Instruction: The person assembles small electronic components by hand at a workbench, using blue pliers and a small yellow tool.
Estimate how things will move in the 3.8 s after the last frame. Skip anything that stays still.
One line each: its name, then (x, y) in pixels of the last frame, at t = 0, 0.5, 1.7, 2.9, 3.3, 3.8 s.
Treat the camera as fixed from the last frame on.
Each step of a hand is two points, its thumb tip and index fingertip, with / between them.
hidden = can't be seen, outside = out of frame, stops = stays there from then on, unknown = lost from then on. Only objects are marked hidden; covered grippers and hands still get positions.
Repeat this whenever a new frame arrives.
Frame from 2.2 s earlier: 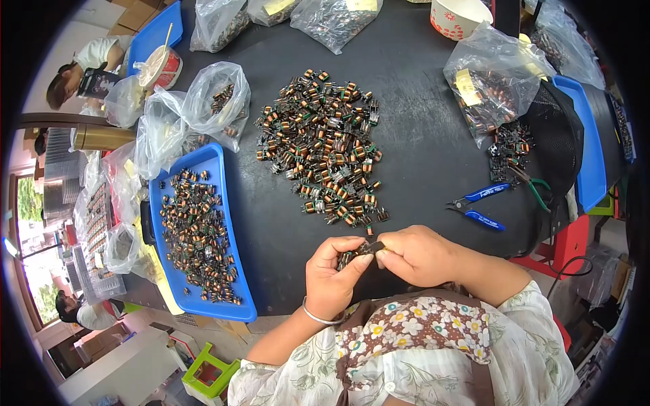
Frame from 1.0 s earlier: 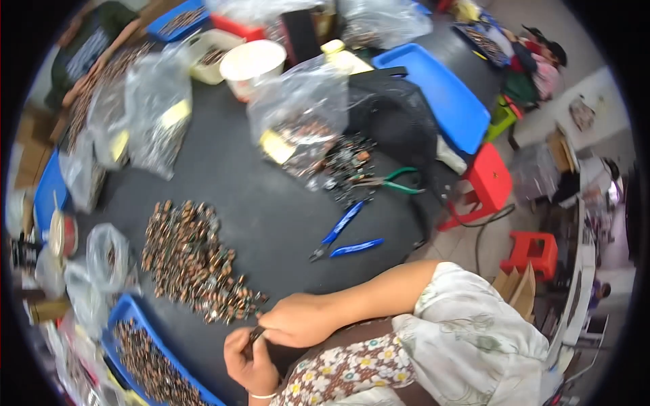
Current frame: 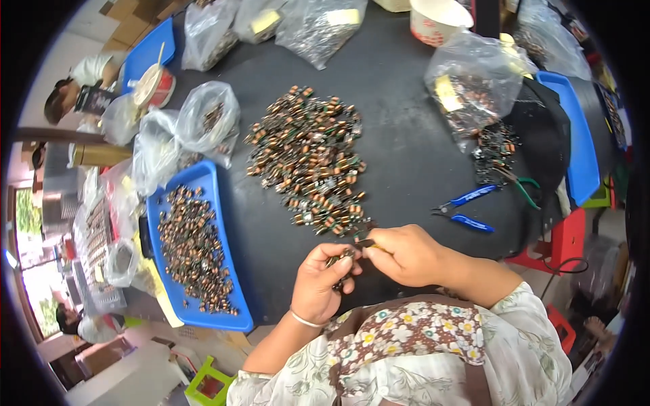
small yellow blade tool: (369, 244) (359, 249) (360, 249) (362, 253) (361, 248) (372, 220)
left hand: (346, 259)/(345, 249) (347, 261)/(342, 251) (340, 258)/(341, 249) (346, 263)/(342, 253) (347, 258)/(343, 248) (278, 250)/(276, 243)
right hand: (371, 251)/(379, 251) (365, 258)/(374, 255) (366, 257)/(374, 255) (368, 262)/(374, 259) (363, 257)/(372, 252) (370, 227)/(365, 237)

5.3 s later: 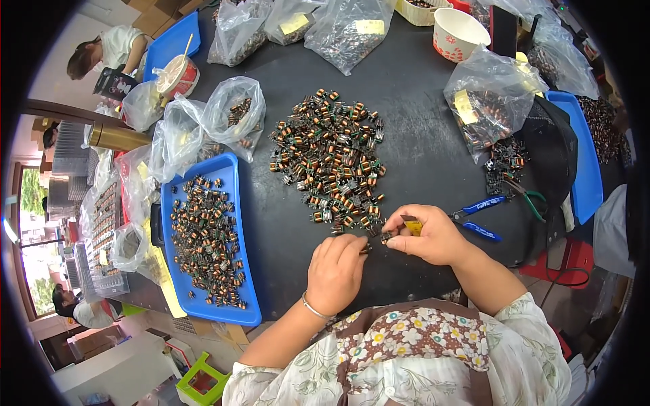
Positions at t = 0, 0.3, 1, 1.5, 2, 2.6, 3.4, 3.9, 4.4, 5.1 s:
small yellow blade tool: (412, 225) (414, 228) (412, 234) (411, 235) (410, 235) (389, 238) (383, 247) (397, 228) (409, 224) (410, 227)
left hand: (362, 255)/(364, 244) (363, 256)/(365, 244) (374, 257)/(375, 247) (375, 256)/(376, 248) (376, 258)/(375, 247) (372, 256)/(367, 248) (370, 256)/(365, 248) (341, 248)/(340, 242) (347, 233)/(334, 230) (354, 257)/(355, 243)
right hand: (391, 243)/(390, 230) (392, 247)/(390, 235) (390, 254)/(391, 244) (390, 254)/(391, 247) (388, 257)/(391, 248) (391, 248)/(390, 239) (389, 256)/(396, 254) (390, 233)/(393, 217) (389, 239)/(387, 229) (388, 247)/(387, 238)

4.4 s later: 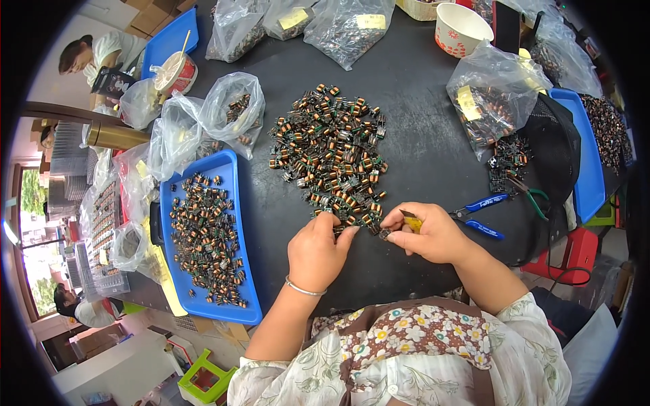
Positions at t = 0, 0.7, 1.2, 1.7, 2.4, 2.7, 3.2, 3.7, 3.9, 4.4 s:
small yellow blade tool: (412, 221) (413, 224) (413, 229) (409, 231) (405, 237) (389, 244) (396, 260) (410, 237) (404, 243) (409, 240)
bunch of copper coil inductors: hidden (359, 253) (374, 248) (373, 250) (373, 252) (369, 252) (376, 264) (373, 257) (374, 255) (358, 262)
left hand: (350, 230)/(336, 227) (356, 254)/(357, 241) (369, 255)/(369, 243) (375, 258)/(373, 243) (376, 257)/(376, 248) (373, 256)/(372, 250) (382, 268)/(383, 262) (376, 258)/(378, 254) (377, 259)/(380, 253) (357, 254)/(373, 237)
right hand: (392, 237)/(390, 226) (391, 245)/(390, 235) (392, 251)/(391, 241) (389, 257)/(389, 245) (388, 258)/(388, 245) (395, 247)/(391, 243) (405, 259)/(403, 261) (395, 255)/(393, 239) (391, 262)/(387, 246) (394, 258)/(393, 242)

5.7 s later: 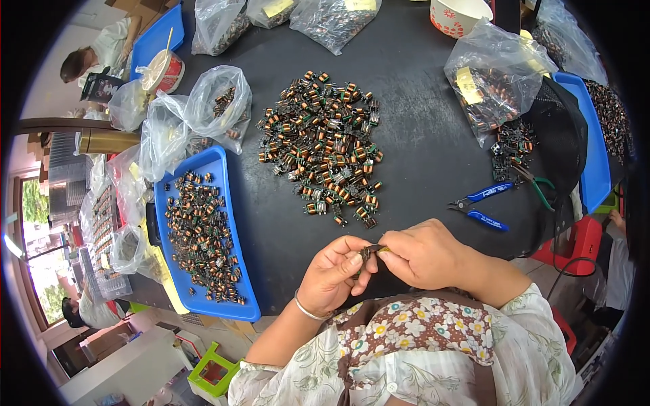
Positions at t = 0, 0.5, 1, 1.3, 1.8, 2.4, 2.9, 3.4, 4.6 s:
left hand: (356, 256)/(368, 246) (364, 258)/(366, 244) (367, 260)/(366, 244) (366, 261)/(367, 244) (368, 266)/(367, 248) (369, 264)/(363, 248) (368, 266)/(363, 251) (356, 253)/(366, 246) (362, 257)/(368, 247)

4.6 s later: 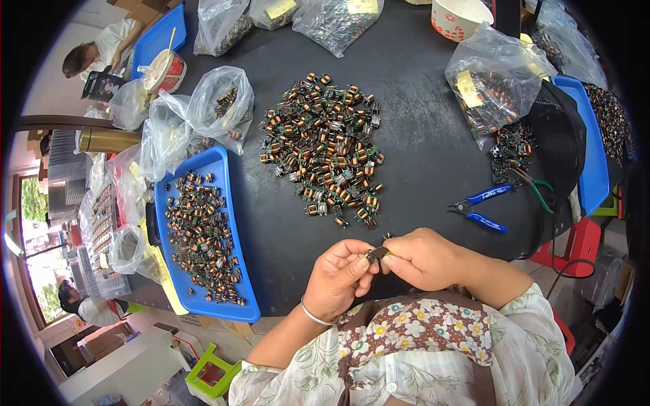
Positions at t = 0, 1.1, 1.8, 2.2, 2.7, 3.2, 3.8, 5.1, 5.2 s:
small yellow blade tool: (380, 253) (380, 253) (396, 240) (393, 242) (397, 241) (385, 241) (379, 248) stops
left hand: (363, 259)/(369, 249) (360, 254)/(371, 250) (349, 251)/(365, 248) (369, 257)/(380, 250) (370, 257)/(383, 250) (362, 254)/(371, 248) (367, 261)/(368, 248) (369, 264)/(366, 253) (372, 266)/(367, 254)
right hand: (388, 261)/(396, 262) (388, 262)/(395, 261) (399, 249)/(399, 233) (387, 260)/(384, 242) (385, 261)/(386, 244) (383, 252)/(385, 241) (389, 253)/(392, 248) (389, 256)/(393, 252) (390, 256)/(397, 253)

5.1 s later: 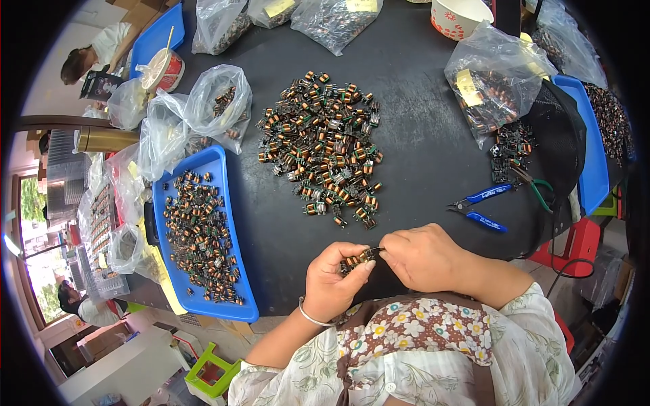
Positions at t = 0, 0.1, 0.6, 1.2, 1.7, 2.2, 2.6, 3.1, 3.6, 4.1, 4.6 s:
small yellow blade tool: (379, 250) (379, 250) (381, 246) (380, 249) (380, 250) (380, 246) (379, 249) (382, 245) (382, 247) (380, 250) (387, 238)

